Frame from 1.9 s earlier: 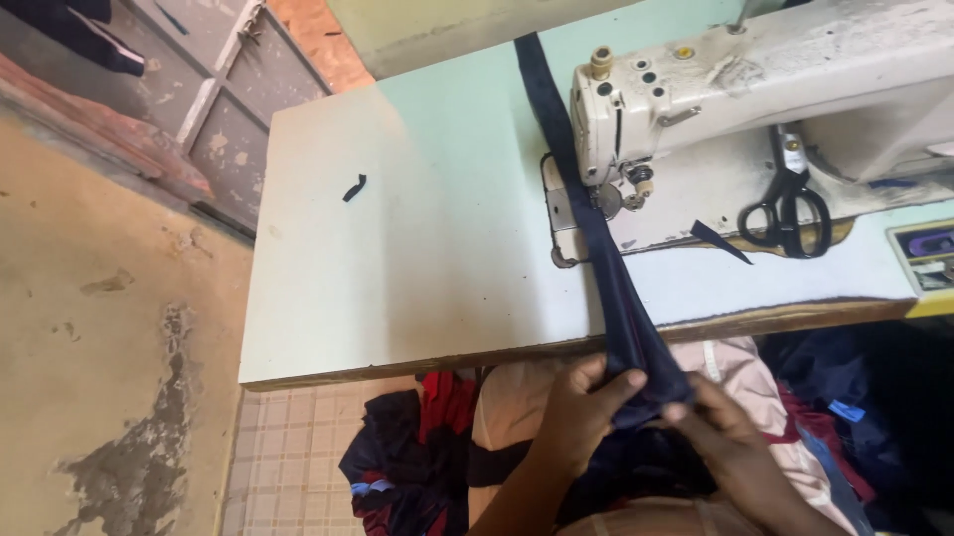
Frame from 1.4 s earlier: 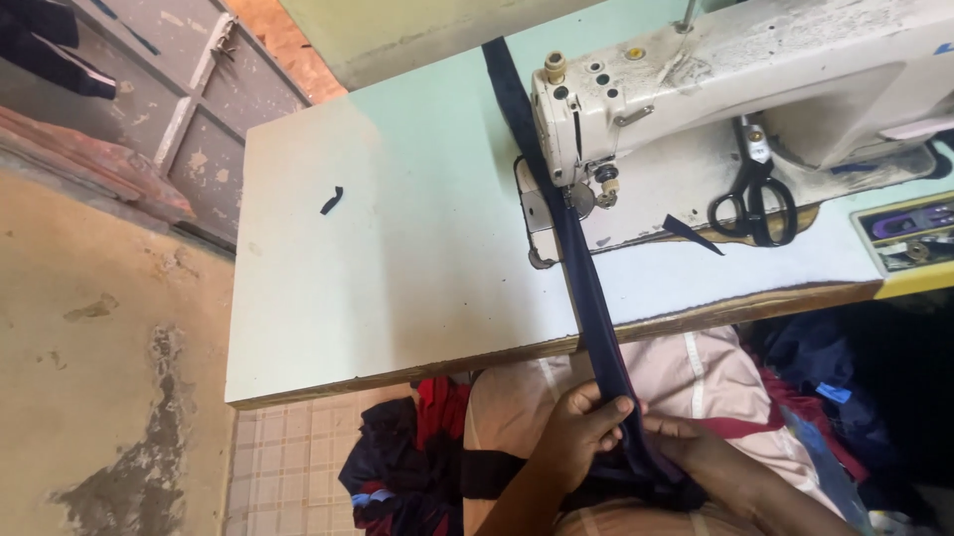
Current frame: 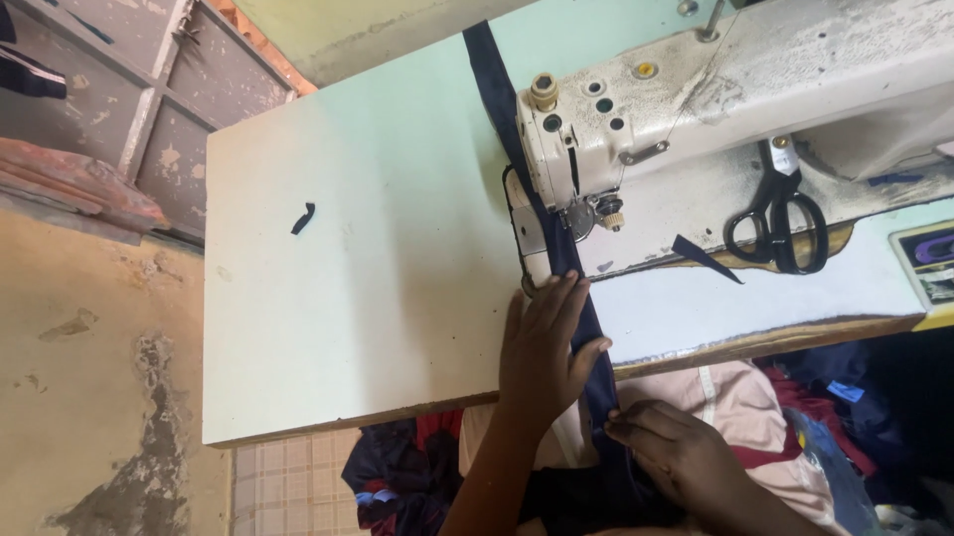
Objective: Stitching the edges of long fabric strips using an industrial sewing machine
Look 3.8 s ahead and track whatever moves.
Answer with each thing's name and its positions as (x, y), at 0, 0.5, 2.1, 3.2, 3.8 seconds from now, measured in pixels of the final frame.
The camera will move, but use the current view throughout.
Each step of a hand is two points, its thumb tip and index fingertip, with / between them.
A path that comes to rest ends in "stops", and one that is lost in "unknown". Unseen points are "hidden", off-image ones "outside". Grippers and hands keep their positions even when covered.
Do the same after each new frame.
long navy fabric strip with red piping: (583, 316) (577, 297) (585, 354) (590, 379) (593, 368)
left hand: (604, 336)/(583, 284) (582, 312)/(567, 267) (548, 316)/(536, 310) (629, 473)/(635, 473) (635, 479)/(632, 492)
right hand: (624, 446)/(603, 427) (627, 420)/(603, 399) (863, 484)/(848, 530) (675, 499)/(662, 487) (645, 486)/(620, 455)

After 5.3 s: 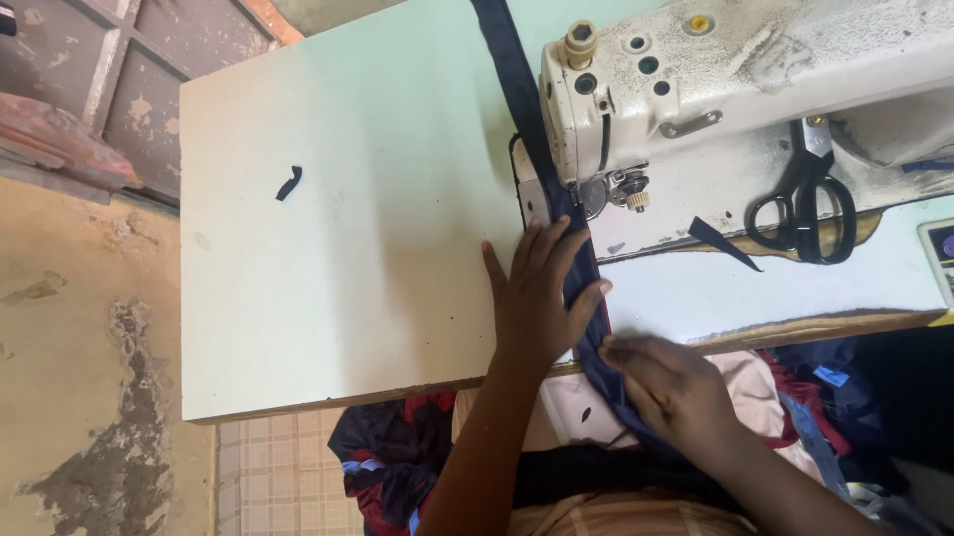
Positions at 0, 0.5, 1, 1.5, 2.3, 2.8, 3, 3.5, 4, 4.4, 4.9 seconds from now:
long navy fabric strip with red piping: (586, 275) (577, 288) (600, 329) (614, 368) (601, 360) (596, 340) (595, 327) (582, 308) (583, 318) (583, 300) (588, 290)
left hand: (605, 283)/(584, 237) (585, 223)/(562, 205) (586, 374)/(582, 380) (631, 470)/(631, 475) (644, 495)/(642, 496) (630, 499)/(625, 505) (604, 422)/(587, 445) (570, 273)/(561, 248) (592, 290)/(589, 250) (589, 263)/(573, 225) (583, 292)/(586, 255)
right hand: (622, 371)/(604, 356) (588, 427)/(586, 394) (671, 416)/(656, 409) (679, 509)/(670, 496) (638, 522)/(611, 515) (638, 501)/(622, 468) (635, 488)/(623, 470) (621, 460)/(604, 447) (611, 446)/(597, 431) (610, 416)/(594, 398) (622, 401)/(602, 386)

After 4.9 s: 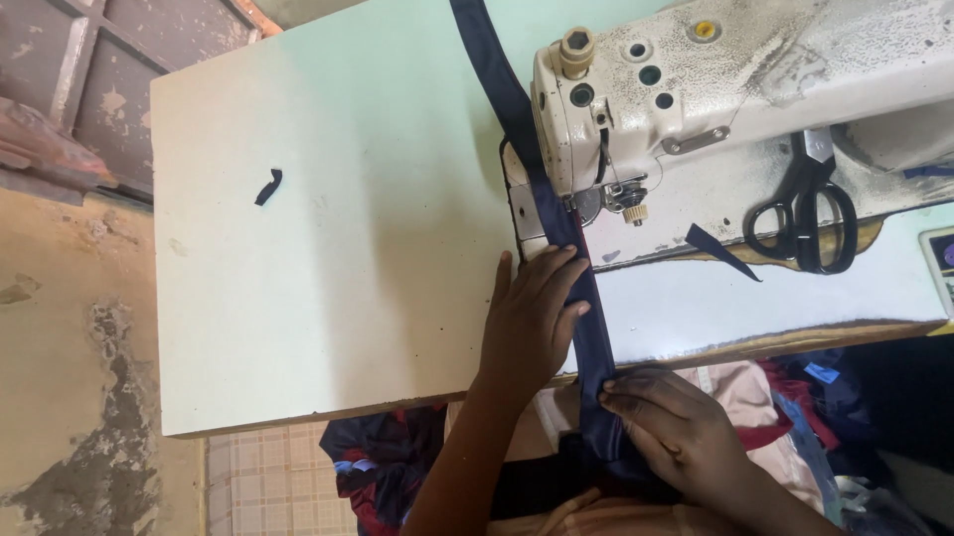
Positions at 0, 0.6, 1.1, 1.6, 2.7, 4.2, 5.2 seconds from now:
long navy fabric strip with red piping: (587, 301) (581, 270) (573, 286) (565, 344) (637, 350) (598, 387) (588, 334)
left hand: (582, 303)/(584, 264) (597, 279)/(575, 233) (584, 214)/(554, 179) (570, 271)/(552, 242) outside (637, 532)/(638, 531) (554, 264)/(568, 257)
right hand: (624, 420)/(602, 402) (612, 370)/(594, 355) (597, 348)/(592, 304) (588, 529)/(576, 510) (697, 471)/(681, 458) outside/(628, 510) (643, 519)/(629, 499)

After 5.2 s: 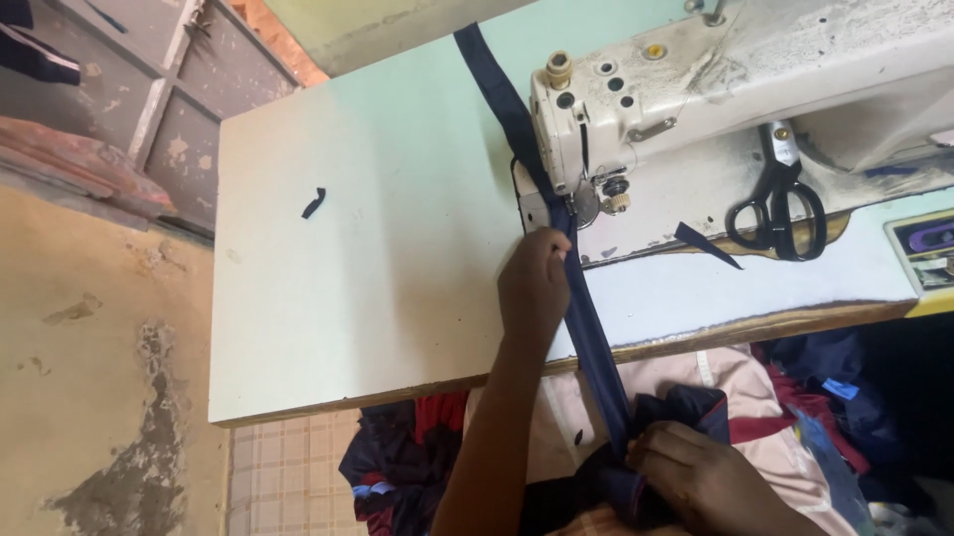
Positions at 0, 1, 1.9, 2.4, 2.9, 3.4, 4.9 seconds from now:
long navy fabric strip with red piping: (583, 310) (583, 297) (575, 298) (575, 267) (576, 272) (585, 322) (583, 304)
left hand: (552, 252)/(565, 245) (592, 319)/(577, 308) (579, 315)/(571, 271) (559, 224)/(552, 183) (532, 213)/(527, 200) (615, 422)/(616, 429) (564, 264)/(572, 250)
right hand: (636, 473)/(624, 458) (622, 463)/(607, 454) (636, 443)/(620, 437) (611, 342)/(591, 331) (628, 325)/(621, 308) (640, 423)/(631, 423) (632, 417)/(611, 401)

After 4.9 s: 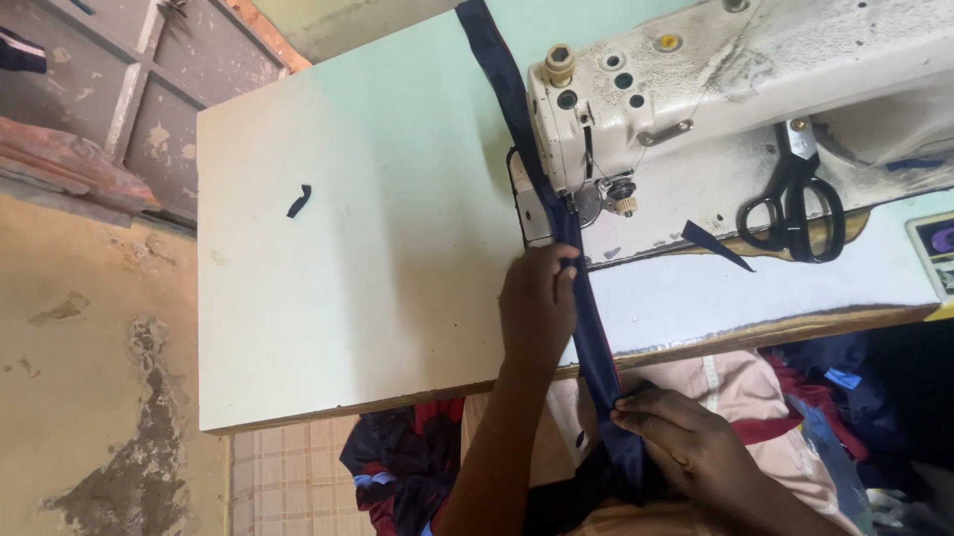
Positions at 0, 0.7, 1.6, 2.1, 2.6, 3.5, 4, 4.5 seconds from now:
long navy fabric strip with red piping: (586, 313) (587, 295) (577, 330) (595, 349) (595, 352) (596, 336) (589, 315) (587, 305)
left hand: (566, 269)/(574, 254) (594, 256)/(572, 221) (578, 367)/(566, 400) (614, 434)/(599, 418) (638, 475)/(643, 472) (625, 439)/(610, 470) (587, 278)/(586, 242) (608, 332)/(589, 281)
right hand: (638, 432)/(616, 416) (619, 350)/(597, 339) (585, 446)/(578, 435) (656, 452)/(652, 441) (675, 477)/(672, 465) (637, 468)/(619, 436) (620, 458)/(603, 437) (627, 454)/(605, 430)

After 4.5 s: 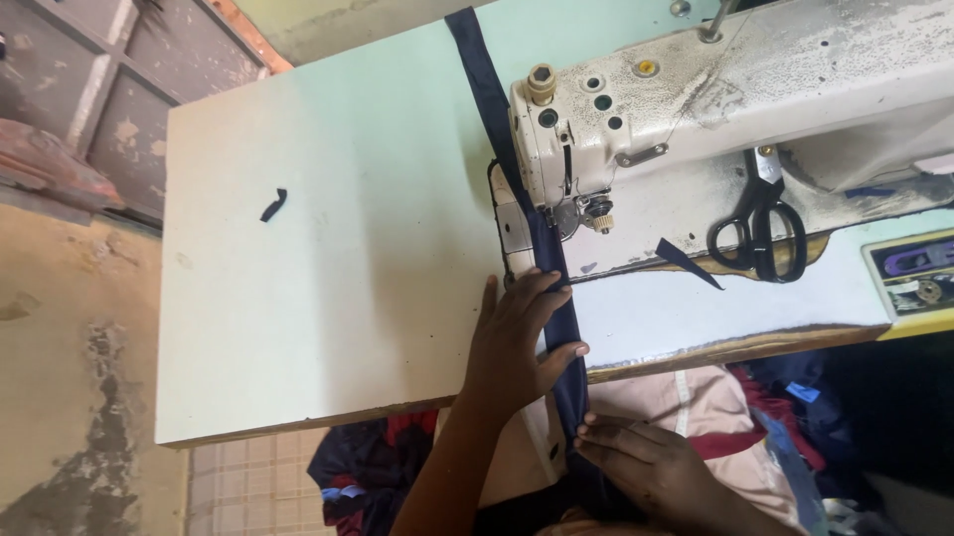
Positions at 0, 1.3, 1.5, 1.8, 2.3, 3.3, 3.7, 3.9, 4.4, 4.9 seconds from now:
long navy fabric strip with red piping: (562, 320) (560, 334) (552, 353) (576, 376) (571, 368) (548, 353) (567, 332) (569, 342) (561, 316) (560, 319)
left hand: (581, 347)/(564, 296) (597, 428)/(558, 423) (584, 468)/(584, 463) (620, 499)/(630, 476) (612, 484)/(615, 484) (538, 332)/(536, 318) (581, 344)/(563, 317) (593, 359)/(576, 308) (570, 278)/(547, 250) (535, 259)/(520, 243)
right hand: (597, 468)/(576, 445) (594, 439)/(593, 437) (601, 472)/(595, 470) (635, 514)/(604, 493) (624, 498)/(607, 468) (626, 492)/(601, 475) (619, 468)/(593, 459) (614, 466)/(588, 456) (595, 400)/(575, 384) (615, 376)/(598, 362)

